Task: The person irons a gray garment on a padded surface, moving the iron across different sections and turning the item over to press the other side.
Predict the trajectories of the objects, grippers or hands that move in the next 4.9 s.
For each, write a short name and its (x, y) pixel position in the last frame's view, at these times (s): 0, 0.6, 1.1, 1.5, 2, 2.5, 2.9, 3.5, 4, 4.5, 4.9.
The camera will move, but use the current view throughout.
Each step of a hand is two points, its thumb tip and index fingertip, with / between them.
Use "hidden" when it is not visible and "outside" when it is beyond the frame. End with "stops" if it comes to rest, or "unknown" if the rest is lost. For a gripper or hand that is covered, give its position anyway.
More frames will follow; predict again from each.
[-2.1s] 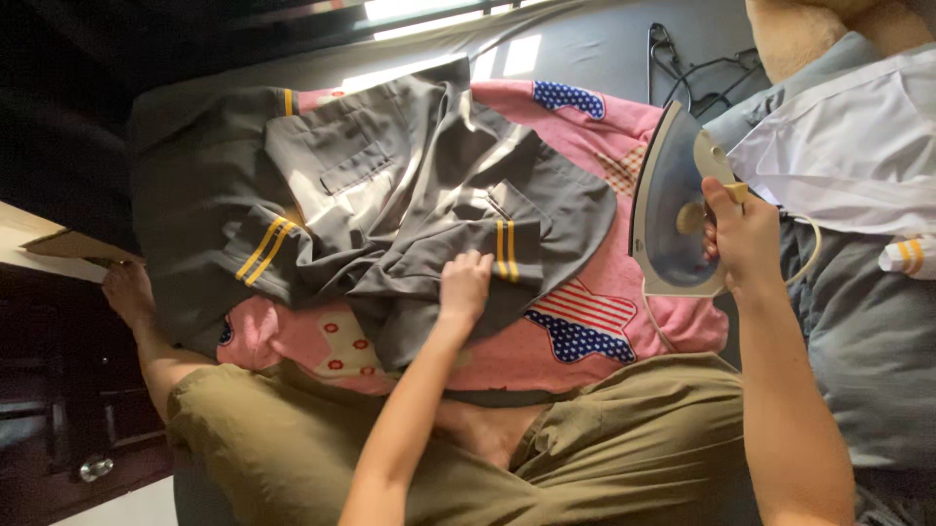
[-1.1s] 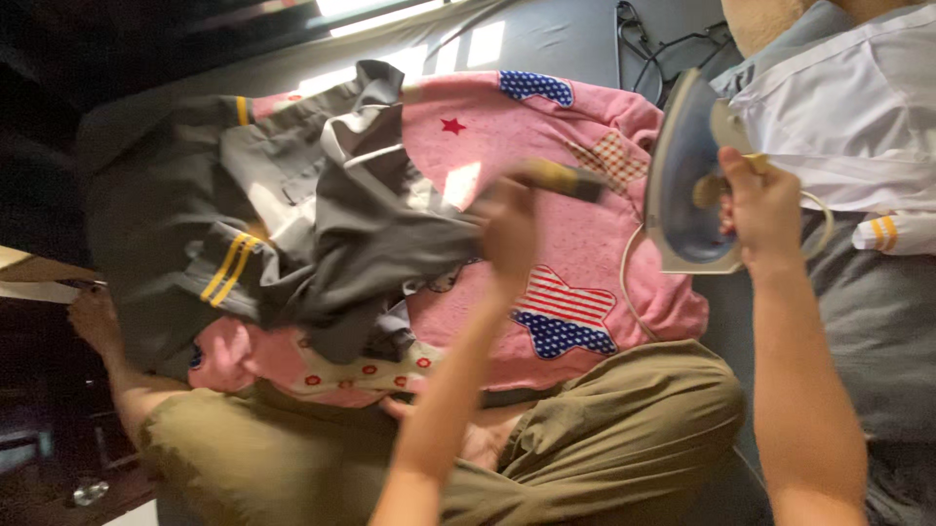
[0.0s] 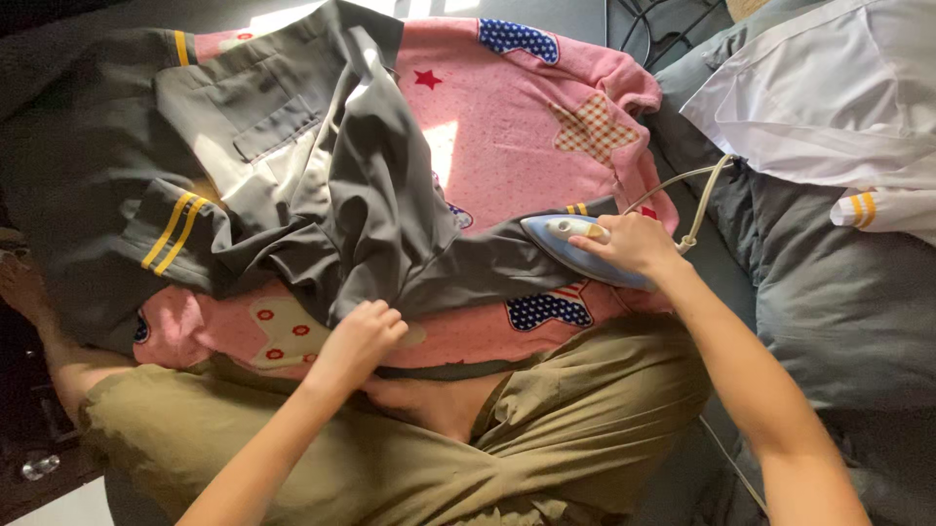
gray jacket with yellow-striped cuffs: (336, 183) (345, 175) (341, 175) (344, 165) (351, 169) (353, 169) (353, 174) (351, 175) (361, 176) (352, 179) (352, 179)
blue and white steam iron: (588, 247) (520, 280) (548, 270) (574, 246) (553, 254) (541, 261) (513, 284) (516, 281) (569, 241) (588, 114) (552, 55)
left hand: (387, 336)/(393, 330) (391, 351)/(400, 342) (436, 274)/(446, 260) (432, 228)/(428, 237) (420, 249)/(435, 221) (423, 280)/(431, 256) (411, 287)/(418, 268) (404, 290)/(410, 274) (411, 294)/(414, 275) (382, 329)/(422, 279) (390, 343)/(423, 300)
right hand: (572, 244)/(601, 239) (500, 306)/(530, 288) (527, 295)/(558, 275) (543, 272)/(573, 258) (522, 289)/(549, 267) (510, 295)/(535, 274) (490, 322)/(513, 294) (493, 314)/(519, 288) (551, 243)/(571, 237) (603, 84)/(598, 114) (596, 65)/(574, 54)

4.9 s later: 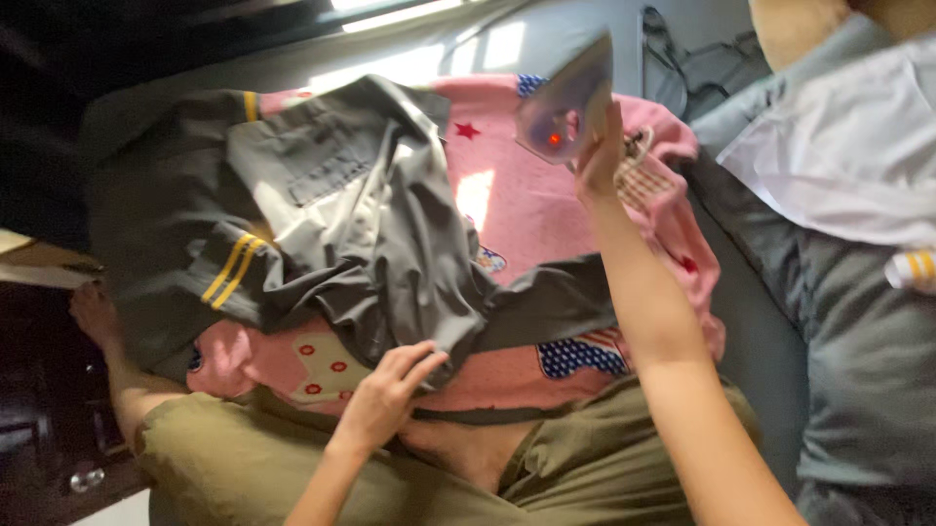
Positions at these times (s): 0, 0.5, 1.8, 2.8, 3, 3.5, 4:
gray jacket with yellow-striped cuffs: (373, 234) (373, 234) (408, 219) (419, 237) (414, 241) (404, 252) (399, 249)
blue and white steam iron: (567, 105) (557, 130) (562, 119) stops
left hand: (407, 392)/(439, 352) (449, 405)/(456, 354) (296, 325)/(298, 298) (219, 316)/(191, 316) (178, 313)/(189, 314) (407, 392)/(421, 356) (348, 267)/(359, 238)
right hand: (615, 110)/(592, 100) (606, 130)/(599, 115) (509, 323)/(500, 297) (478, 363)/(456, 340) (482, 361)/(464, 344) (532, 365)/(506, 340) (495, 310)/(493, 279)

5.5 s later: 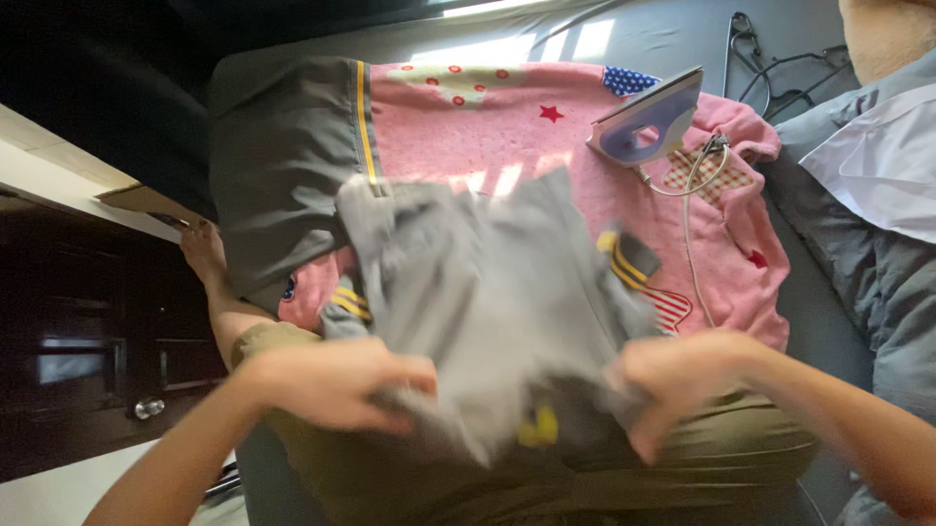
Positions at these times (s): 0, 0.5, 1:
gray jacket with yellow-striped cuffs: (483, 314) (498, 264) (455, 227)
left hand: (407, 427)/(426, 391) (387, 141)/(393, 132) (378, 142)/(368, 126)
right hand: (643, 439)/(610, 400) (522, 159)/(538, 145) (494, 138)/(493, 114)

